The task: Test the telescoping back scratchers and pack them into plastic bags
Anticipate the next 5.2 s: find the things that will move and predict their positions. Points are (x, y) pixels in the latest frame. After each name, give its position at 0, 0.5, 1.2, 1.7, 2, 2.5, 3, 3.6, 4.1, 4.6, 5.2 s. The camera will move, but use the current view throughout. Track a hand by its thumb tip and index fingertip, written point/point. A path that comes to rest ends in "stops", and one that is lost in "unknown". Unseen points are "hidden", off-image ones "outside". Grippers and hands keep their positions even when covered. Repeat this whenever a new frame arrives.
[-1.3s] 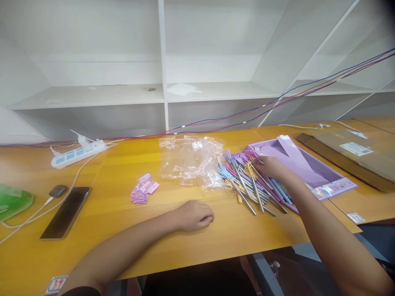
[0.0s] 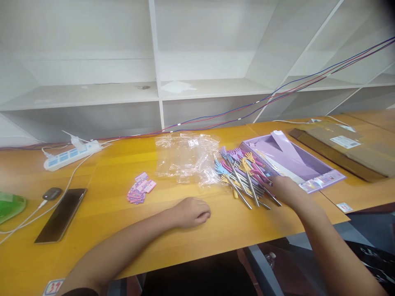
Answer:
pink hand-shaped back scratcher with telescoping metal rod: (264, 179) (263, 177) (194, 134) (236, 111) (231, 108) (224, 110) (224, 111) (222, 112) (213, 113) (212, 115) (204, 123)
pink back scratcher handle: hidden (265, 179) (174, 134) (138, 137) (136, 135) (137, 137) (137, 137) (137, 139) (136, 138) (135, 139) (156, 144)
left hand: (207, 215)/(207, 219) (207, 215)/(207, 220) (179, 148)/(178, 141) (130, 139)/(137, 139) (128, 139)/(135, 136) (129, 142)/(137, 137) (129, 143)/(137, 138) (131, 144)/(141, 138) (131, 142)/(140, 138) (131, 144)/(140, 139) (150, 148)/(159, 145)
right hand: (262, 181)/(271, 190) (259, 183)/(268, 187) (169, 142)/(179, 143) (243, 94)/(215, 117) (240, 98)/(226, 105) (232, 103)/(224, 107) (232, 102)/(221, 108) (228, 102)/(216, 111) (220, 104)/(242, 87) (236, 97)/(236, 97) (223, 106)/(221, 106)

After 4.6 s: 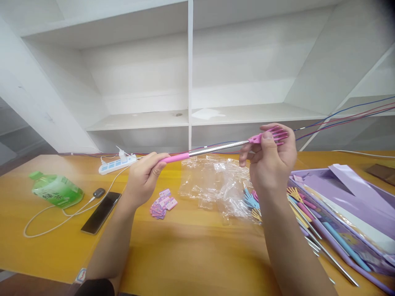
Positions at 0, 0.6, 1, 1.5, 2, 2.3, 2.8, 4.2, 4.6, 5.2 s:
pink hand-shaped back scratcher with telescoping metal rod: (238, 144) (229, 151) (223, 155) (218, 158) (202, 159) (198, 161) (201, 158) (221, 144) (237, 144) (228, 140)
pink back scratcher handle: (168, 159) (184, 164) (186, 165) (187, 168) (171, 163) (177, 169) (164, 162) (127, 152) (112, 152) (109, 148)
left hand: (164, 162)/(172, 159) (178, 168)/(186, 165) (181, 169)/(188, 167) (183, 170)/(190, 167) (173, 167)/(175, 162) (184, 169)/(181, 169) (175, 163)/(174, 160) (138, 151)/(141, 149) (122, 152)/(125, 148) (117, 148)/(122, 145)
right hand: (262, 131)/(264, 130) (247, 139)/(246, 138) (238, 143)/(239, 142) (231, 145)/(231, 146) (210, 158)/(204, 157) (208, 160)/(203, 162) (211, 158)/(210, 161) (283, 133)/(288, 138) unknown

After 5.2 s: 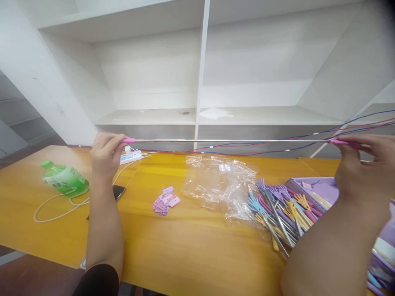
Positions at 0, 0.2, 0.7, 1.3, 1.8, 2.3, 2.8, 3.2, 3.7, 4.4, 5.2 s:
pink hand-shaped back scratcher with telescoping metal rod: (238, 141) (240, 141) (240, 142) (233, 141) (221, 140) (217, 141) (202, 149) (203, 150) (198, 159) (198, 161) (200, 153)
pink back scratcher handle: (118, 141) (119, 143) (120, 145) (118, 143) (132, 143) (129, 145) (151, 150) (156, 152) (171, 159) (171, 159) (154, 151)
left hand: (126, 142)/(131, 139) (130, 145)/(131, 141) (136, 147)/(134, 139) (131, 144)/(132, 143) (147, 144)/(147, 143) (144, 144)/(147, 144) (167, 150)/(170, 149) (170, 152)/(175, 151) (187, 161)/(189, 160) (186, 161)/(187, 160) (170, 151)/(171, 150)
right hand: (334, 142)/(337, 140) (336, 142)/(342, 135) (331, 143)/(342, 129) (323, 140)/(319, 136) (292, 139)/(281, 141) (290, 140)/(279, 143) (238, 151)/(222, 150) (238, 154)/(219, 149) (215, 163)/(199, 158) (203, 164)/(200, 160) (227, 154)/(217, 153)

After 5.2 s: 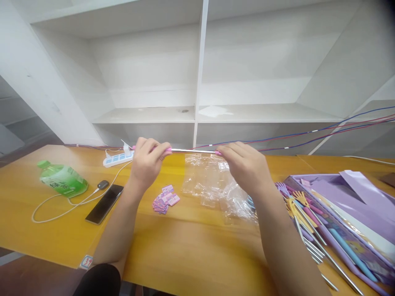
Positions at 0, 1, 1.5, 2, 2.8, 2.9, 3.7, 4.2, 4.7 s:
pink hand-shaped back scratcher with telescoping metal rod: (199, 151) (210, 142) (220, 143) (221, 144) (233, 144) (229, 143) (232, 143) (216, 152) (218, 153)
pink back scratcher handle: (152, 150) (112, 143) (101, 143) (101, 143) (115, 145) (120, 145) (130, 145) (162, 156) (164, 157)
left hand: (169, 150)/(170, 149) (126, 141)/(128, 141) (115, 142)/(119, 142) (113, 145)/(116, 143) (132, 144)/(131, 144) (138, 144)/(137, 144) (150, 148)/(147, 144) (182, 157)/(177, 155) (183, 159)/(179, 156)
right hand: (226, 152)/(216, 151) (288, 141)/(277, 144) (315, 143)/(305, 144) (314, 142)/(307, 146) (310, 142)/(322, 144) (300, 140)/(312, 144) (297, 139)/(314, 145) (244, 145)/(248, 155) (246, 146)/(251, 154)

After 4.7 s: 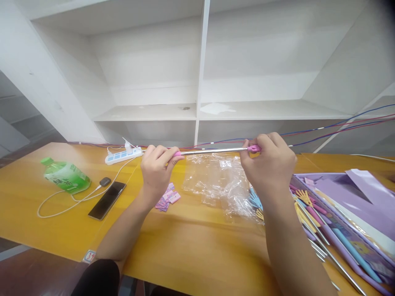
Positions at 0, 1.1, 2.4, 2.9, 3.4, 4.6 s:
pink hand-shaped back scratcher with telescoping metal rod: (219, 150) (202, 162) (211, 148) (218, 145) (226, 148) (244, 150)
pink back scratcher handle: (165, 155) (175, 163) (141, 143) (118, 138) (122, 140) (136, 142)
left hand: (184, 156)/(179, 154) (194, 163)/(190, 161) (161, 144)/(161, 144) (137, 139)/(138, 139) (138, 141)/(139, 141) (156, 144)/(156, 143)
right hand: (248, 144)/(253, 152) (209, 161)/(211, 166) (255, 144)/(272, 157) (289, 145)/(303, 157) (305, 146)/(321, 160) (319, 145)/(340, 159)

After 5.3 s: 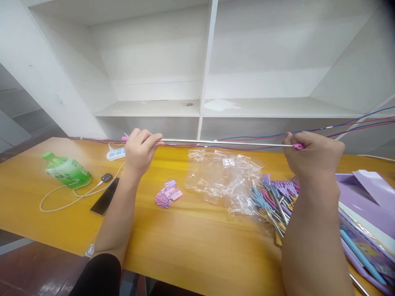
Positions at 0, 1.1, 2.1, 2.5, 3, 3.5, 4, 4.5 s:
pink hand-shaped back scratcher with telescoping metal rod: (228, 143) (220, 160) (207, 165) (207, 161) (218, 145) (218, 145) (233, 144) (234, 144)
pink back scratcher handle: (141, 139) (175, 162) (181, 161) (177, 157) (146, 140) (146, 139) (113, 133) (125, 135)
left hand: (164, 141)/(162, 141) (200, 161)/(197, 161) (204, 165)/(199, 164) (199, 162)/(195, 161) (169, 143)/(168, 141) (166, 142)/(165, 142) (134, 134)/(135, 135) (142, 136)/(140, 134)
right hand: (289, 136)/(300, 151) (237, 149)/(241, 164) (212, 167)/(218, 176) (214, 163)/(222, 170) (257, 142)/(274, 155) (261, 141)/(279, 155) (314, 138)/(342, 158) (316, 144)/(338, 157)

